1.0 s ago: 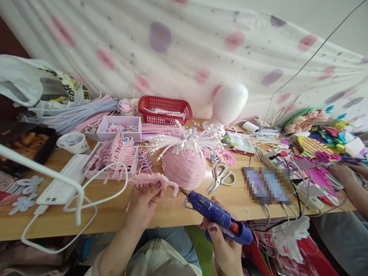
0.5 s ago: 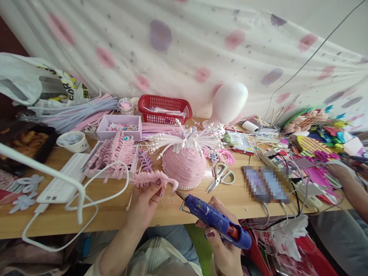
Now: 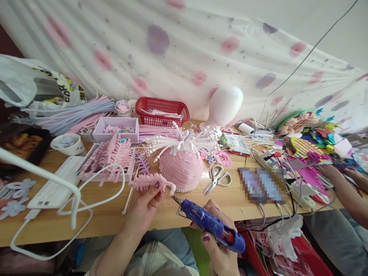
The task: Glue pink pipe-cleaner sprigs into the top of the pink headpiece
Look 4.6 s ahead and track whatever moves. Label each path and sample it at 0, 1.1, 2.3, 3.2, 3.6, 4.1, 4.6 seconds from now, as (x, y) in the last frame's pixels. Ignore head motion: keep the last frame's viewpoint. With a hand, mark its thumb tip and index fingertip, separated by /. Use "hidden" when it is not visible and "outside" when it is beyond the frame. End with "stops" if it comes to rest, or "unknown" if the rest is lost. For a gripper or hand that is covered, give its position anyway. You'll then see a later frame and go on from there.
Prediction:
blue hot glue gun: (208, 222) (247, 181) (249, 184) stops
pink pipe-cleaner sprig: (150, 182) (162, 185) (189, 134) (204, 134) (198, 132) stops
left hand: (161, 183)/(155, 180) (173, 188)/(165, 183) (193, 139)/(191, 138) unknown
right hand: (204, 234)/(198, 230) (236, 180)/(241, 178) (191, 127)/(192, 123) (211, 121)/(209, 122) (208, 130)/(208, 125) (202, 131)/(198, 132) (203, 128)/(199, 130)

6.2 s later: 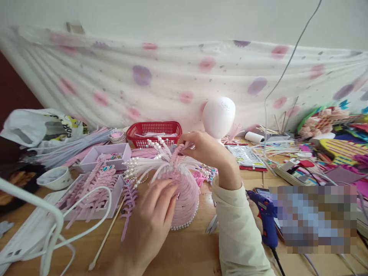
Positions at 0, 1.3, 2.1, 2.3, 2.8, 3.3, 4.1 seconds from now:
left hand: (171, 194)/(178, 186) (174, 187)/(177, 174) (175, 187)/(178, 173) (175, 188)/(178, 174) (175, 188)/(176, 175) (173, 189)/(175, 176) (179, 190)/(176, 175)

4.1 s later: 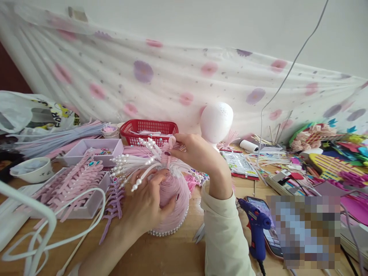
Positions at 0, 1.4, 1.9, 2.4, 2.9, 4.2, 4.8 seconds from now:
pink pipe-cleaner sprig: (168, 148) (167, 156) stops
left hand: (169, 193)/(168, 177) (125, 229)/(127, 214) (116, 254)/(140, 227) outside/(143, 250) outside/(124, 258) outside unknown
right hand: (171, 150)/(174, 153) (240, 187)/(235, 162) outside (155, 270)/(150, 273) outside outside outside

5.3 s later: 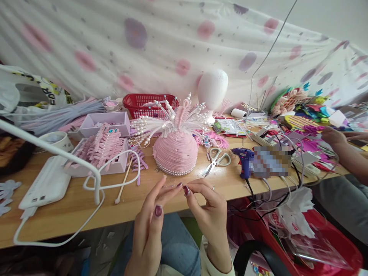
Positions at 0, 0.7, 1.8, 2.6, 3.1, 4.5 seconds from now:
left hand: (159, 202)/(165, 180) (167, 198)/(173, 187) (176, 217)/(184, 189) (196, 218)/(188, 183) (179, 192)/(177, 177) (178, 137)/(181, 131)
right hand: (188, 189)/(183, 192) (186, 191)/(184, 183) (197, 191)/(191, 188) (192, 186)/(184, 185) (188, 188)/(179, 184) (191, 104)/(190, 108)

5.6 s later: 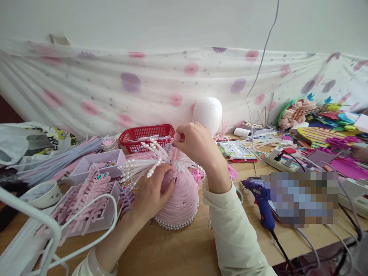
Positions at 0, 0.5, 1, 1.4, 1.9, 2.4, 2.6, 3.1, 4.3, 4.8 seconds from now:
left hand: (170, 180)/(173, 169) (170, 181)/(173, 169) (169, 180)/(171, 167) (169, 179)/(171, 168) (169, 178)/(170, 168) (170, 179)/(170, 168) (170, 181)/(171, 169) (171, 183)/(172, 170) (175, 207)/(172, 200) (158, 254)/(167, 226)
right hand: (183, 139)/(181, 145) (180, 139)/(177, 145) (177, 141)/(174, 146) (178, 146)/(173, 147) (180, 142)/(174, 134) (177, 144)/(170, 145) (179, 150)/(173, 155) (183, 146)/(176, 145) (207, 145)/(203, 144) (170, 257)/(163, 255)

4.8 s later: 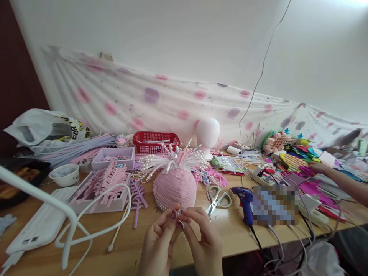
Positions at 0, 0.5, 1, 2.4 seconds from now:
left hand: (177, 215)/(178, 205) (177, 239)/(179, 215) (172, 234)/(174, 216) (111, 161)/(103, 154)
right hand: (183, 221)/(181, 215) (203, 212)/(193, 230) (191, 216)/(189, 215) (192, 207)/(186, 216)

